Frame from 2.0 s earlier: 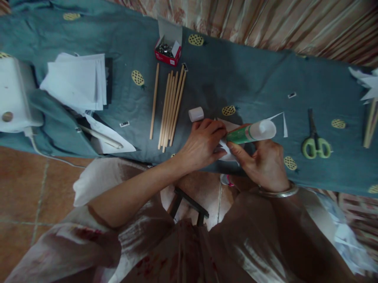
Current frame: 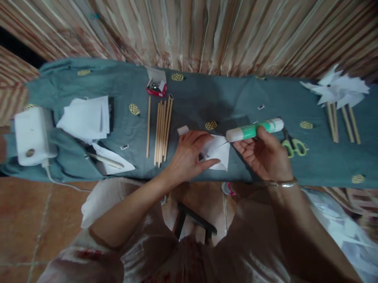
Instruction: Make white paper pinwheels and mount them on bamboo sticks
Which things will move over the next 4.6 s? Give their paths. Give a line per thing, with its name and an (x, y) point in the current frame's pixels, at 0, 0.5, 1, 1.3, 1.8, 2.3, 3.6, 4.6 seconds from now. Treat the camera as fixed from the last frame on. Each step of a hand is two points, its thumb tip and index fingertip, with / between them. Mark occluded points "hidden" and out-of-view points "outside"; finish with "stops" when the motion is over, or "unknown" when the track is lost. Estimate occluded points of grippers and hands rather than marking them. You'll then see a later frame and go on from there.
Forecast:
green and white glue stick: (255, 130) (239, 126) (230, 126) (226, 128) (225, 129) (216, 130) (197, 117) (197, 117)
white glue stick cap: (183, 130) (183, 131) (191, 128) (193, 131) (195, 132) (194, 136) (183, 125) (183, 125)
left hand: (218, 159)/(214, 140) (185, 137)/(184, 128) (194, 136)/(195, 125) (197, 138)/(197, 127) (199, 139)/(198, 128) (203, 140)/(202, 129) (207, 152)/(206, 152) (208, 151)/(205, 152)
right hand: (258, 126)/(250, 133) (245, 120)/(238, 128) (231, 126)/(230, 126) (227, 128)/(226, 126) (226, 128)/(224, 128) (216, 133)/(212, 133) (231, 169)/(220, 160) (230, 169)/(218, 156)

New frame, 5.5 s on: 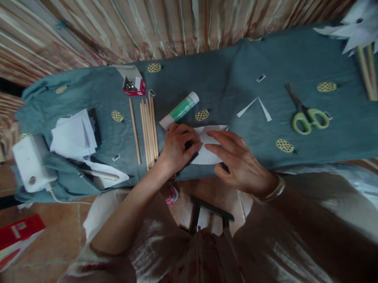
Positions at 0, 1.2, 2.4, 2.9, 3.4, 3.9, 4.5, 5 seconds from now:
left hand: (202, 143)/(198, 146) (206, 167)/(212, 161) (208, 164)/(211, 161) (208, 164)/(212, 161) (208, 164)/(209, 161) (207, 164)/(209, 158) (200, 153)/(204, 148) (215, 165)/(213, 162)
right hand: (218, 161)/(203, 147) (214, 151)/(213, 154) (213, 151)/(213, 151) (214, 152)/(208, 154) (208, 157)/(197, 152) (227, 140)/(220, 124) (232, 147)/(230, 137) (233, 155)/(233, 156)

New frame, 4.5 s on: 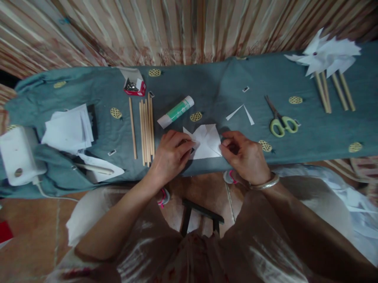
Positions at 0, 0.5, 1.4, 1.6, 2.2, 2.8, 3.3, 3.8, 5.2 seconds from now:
left hand: (193, 149)/(197, 146) (207, 161)/(204, 159) (203, 159)/(201, 160) (203, 159)/(201, 160) (203, 160)/(205, 153) (201, 157)/(204, 154) (202, 158)/(204, 154) (203, 159)/(205, 155) (202, 159)/(203, 157)
right hand: (222, 146)/(220, 137) (221, 152)/(222, 153) (207, 153)/(204, 151) (208, 154)/(203, 154) (207, 148)/(205, 151) (205, 149)/(206, 150) (207, 151)/(208, 154) (211, 148)/(200, 145) (204, 141)/(203, 145)

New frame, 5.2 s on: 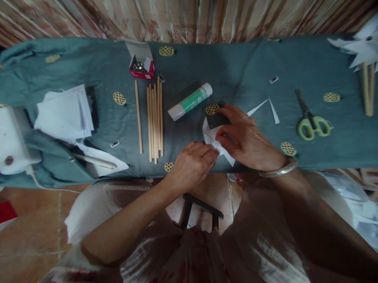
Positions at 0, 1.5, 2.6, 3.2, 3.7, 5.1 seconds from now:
right hand: (220, 138)/(218, 142) (225, 146)/(224, 146) (220, 149)/(223, 154) (220, 150)/(223, 153) (221, 149)/(217, 147) (231, 147)/(217, 141)

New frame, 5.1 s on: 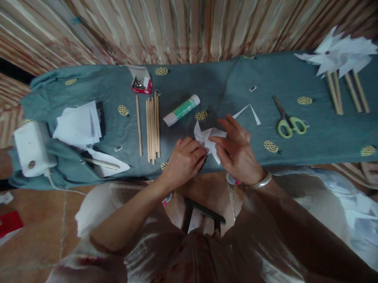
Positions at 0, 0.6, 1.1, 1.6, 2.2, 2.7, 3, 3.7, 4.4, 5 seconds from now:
left hand: (206, 155)/(207, 152) (205, 156)/(206, 153) (195, 147)/(199, 145) (208, 160)/(207, 157) (206, 163)/(210, 158) stops
right hand: (217, 146)/(205, 142) (219, 145)/(208, 140) (226, 146)/(219, 142) (222, 154)/(215, 150) (211, 152)/(210, 154) (210, 151)/(211, 153) (209, 152)/(211, 153) (211, 152)/(210, 153) (212, 151)/(210, 150) (212, 152)/(208, 150)

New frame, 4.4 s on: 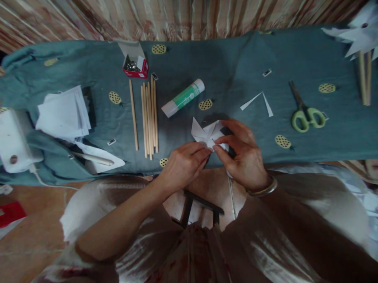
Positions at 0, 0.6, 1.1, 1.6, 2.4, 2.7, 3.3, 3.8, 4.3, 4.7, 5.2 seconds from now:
left hand: (209, 157)/(212, 152) (209, 157)/(211, 153) (209, 156)/(211, 154) (209, 156)/(211, 155) (209, 156)/(211, 155) (209, 156)/(210, 156) (208, 156)/(211, 155) (202, 148)/(203, 150) (182, 118)/(187, 120) (185, 113)/(190, 116) (189, 112)/(194, 115)
right hand: (217, 146)/(214, 145) (217, 147)/(212, 145) (215, 148)/(212, 147) (215, 148)/(208, 147) (214, 149)/(208, 147) (214, 150)/(206, 147) (216, 149)/(203, 142) (212, 148)/(198, 143) (210, 150)/(197, 141) (215, 148)/(205, 144) (222, 146)/(208, 140)

